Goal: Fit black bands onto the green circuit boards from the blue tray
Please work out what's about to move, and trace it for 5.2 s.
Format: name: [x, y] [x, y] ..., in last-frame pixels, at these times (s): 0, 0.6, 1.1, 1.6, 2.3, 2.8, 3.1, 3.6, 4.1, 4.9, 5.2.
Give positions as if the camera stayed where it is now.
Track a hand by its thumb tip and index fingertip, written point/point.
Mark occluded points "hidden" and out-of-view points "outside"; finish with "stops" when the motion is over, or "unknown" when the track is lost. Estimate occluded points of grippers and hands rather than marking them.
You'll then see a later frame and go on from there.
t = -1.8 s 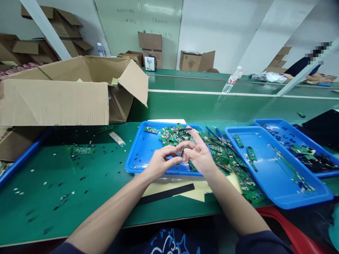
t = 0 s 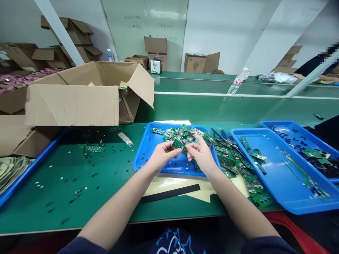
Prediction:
thin black band: [188, 138] [181, 152] [180, 150] [185, 152] [198, 144] [184, 156] [184, 154] [184, 151] [186, 155] [192, 142] [189, 150]
small green circuit board: [179, 145] [175, 148] [173, 148] [175, 149] [176, 156] [178, 160] [178, 161] [178, 159] [179, 163] [176, 147] [182, 152]
left hand: [183, 151]/[178, 151] [185, 154]/[178, 155] [182, 153]/[175, 155] [187, 154]/[182, 154] [184, 148]/[185, 152] [184, 157]/[185, 165] [184, 156]/[184, 166] [183, 151]/[182, 159] [187, 155]/[180, 170] [180, 149]/[187, 139] [185, 156]/[192, 144]
right hand: [185, 146]/[191, 132] [186, 153]/[180, 150] [185, 154]/[177, 144] [185, 152]/[185, 152] [200, 144]/[200, 145] [186, 156]/[187, 158] [186, 156]/[187, 159] [186, 152]/[184, 153] [190, 152]/[186, 150] [198, 143]/[198, 139] [190, 149]/[191, 151]

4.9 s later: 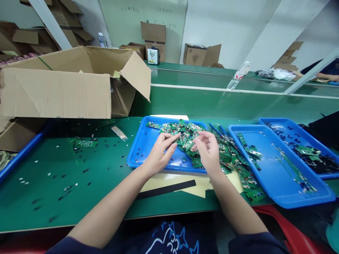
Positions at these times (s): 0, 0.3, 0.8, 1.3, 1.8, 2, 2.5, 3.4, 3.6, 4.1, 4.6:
thin black band: [189, 138] [186, 146] [187, 144] [184, 153] [190, 160] [183, 149] [181, 151] [184, 153] [186, 151] [183, 153] [183, 155]
small green circuit board: [173, 143] [179, 148] [181, 146] [179, 144] [181, 149] stops
left hand: [176, 145]/[184, 135] [181, 152]/[189, 140] [181, 151]/[184, 143] [176, 147]/[183, 138] [183, 156]/[185, 146] [183, 154]/[185, 146] [182, 150]/[183, 140] [182, 151]/[183, 141] [182, 151]/[182, 141] [181, 150]/[181, 141] [182, 152]/[183, 144]
right hand: [195, 139]/[196, 135] [187, 146]/[188, 147] [187, 151]/[184, 152] [183, 151]/[183, 155] [182, 153]/[187, 159] [183, 149]/[186, 151] [186, 149]/[185, 150] [182, 149]/[185, 156] [186, 151]/[189, 155] [182, 152]/[186, 156] [181, 155]/[186, 160]

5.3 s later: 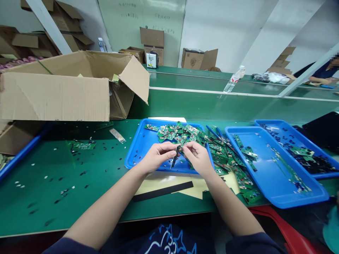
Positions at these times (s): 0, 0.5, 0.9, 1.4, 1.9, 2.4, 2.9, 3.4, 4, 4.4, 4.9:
thin black band: [175, 157] [182, 142] [183, 148] [179, 142] [181, 151] [180, 153] [177, 159] hidden hidden hidden hidden
left hand: [179, 154]/[183, 151] [175, 151]/[178, 143] [179, 157]/[185, 150] [173, 149]/[179, 141] [174, 151]/[180, 144] [178, 155]/[183, 148] [182, 155]/[184, 154] [178, 146]/[178, 142] [172, 140]/[172, 137] [168, 139]/[170, 136] [152, 177]/[155, 174]
right hand: [183, 148]/[183, 151] [190, 144]/[189, 137] [184, 148]/[185, 151] [185, 150]/[184, 142] [181, 150]/[180, 157] [180, 152]/[181, 160] [184, 150]/[185, 139] [244, 140]/[246, 128] [226, 172]/[224, 174] [223, 177]/[225, 179] [223, 178]/[235, 187]

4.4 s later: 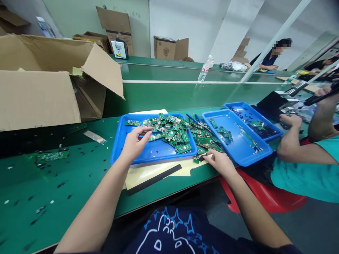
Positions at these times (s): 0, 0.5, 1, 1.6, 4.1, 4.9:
thin black band: hidden hidden hidden [149, 189] [236, 121] [175, 129]
left hand: [152, 132]/[153, 130] [142, 169]/[144, 166] [137, 196]/[138, 181] [139, 193]/[139, 189] [135, 182]/[133, 173] [142, 134]/[141, 136]
right hand: [205, 156]/[206, 157] [205, 157]/[214, 162] [204, 157]/[206, 159] [158, 187]/[154, 188] [229, 123]/[237, 118] [170, 129]/[165, 128]

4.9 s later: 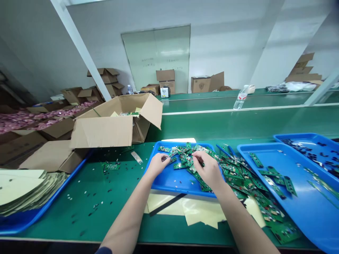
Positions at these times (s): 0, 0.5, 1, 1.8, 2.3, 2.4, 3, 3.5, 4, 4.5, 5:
thin black band: [200, 160] [196, 156] [190, 162] [185, 164] [184, 162] [184, 162] [185, 163] [186, 162] [188, 165] [179, 165] [192, 168]
small green circuit board: [172, 159] [179, 158] [183, 173] [181, 177] [181, 175] [181, 175] [182, 176] [182, 173] [182, 176] [174, 164] [185, 164]
left hand: [171, 158]/[170, 160] [178, 161]/[175, 163] [185, 169]/[188, 172] [185, 167]/[190, 169] [185, 168]/[191, 170] [186, 167]/[191, 170] [186, 166]/[186, 177] [184, 161]/[186, 172] [186, 164]/[186, 183] [174, 154]/[181, 156] [187, 168]/[191, 161]
right hand: [195, 159]/[190, 158] [194, 157]/[193, 155] [189, 165]/[188, 161] [189, 167]/[183, 152] [188, 168]/[181, 155] [188, 167]/[182, 155] [187, 167]/[183, 154] [189, 164]/[186, 164] [191, 163]/[186, 165] [188, 171]/[181, 167] [191, 162]/[191, 167]

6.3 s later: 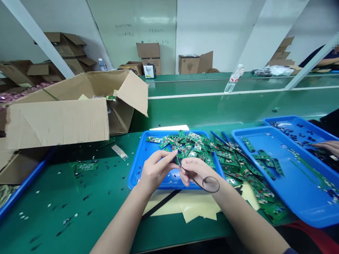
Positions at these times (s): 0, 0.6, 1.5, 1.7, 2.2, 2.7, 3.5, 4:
thin black band: [208, 189] [192, 194] [180, 168] [191, 143] [187, 156] [181, 149] [206, 177] [204, 174]
small green circuit board: [175, 159] [177, 158] [182, 160] [173, 151] [182, 160] [174, 154] [178, 159] [179, 160]
left hand: [176, 164]/[180, 152] [179, 163]/[184, 152] [182, 163]/[188, 159] [174, 158]/[177, 147] [182, 166]/[187, 156] [171, 158]/[174, 149] [175, 163]/[182, 157] [178, 165]/[183, 157]
right hand: [181, 165]/[185, 174] [180, 162]/[184, 165] [191, 155]/[185, 154] [206, 153]/[206, 142] [186, 157]/[187, 162] [182, 161]/[179, 145] [182, 164]/[183, 171] [181, 163]/[182, 171]

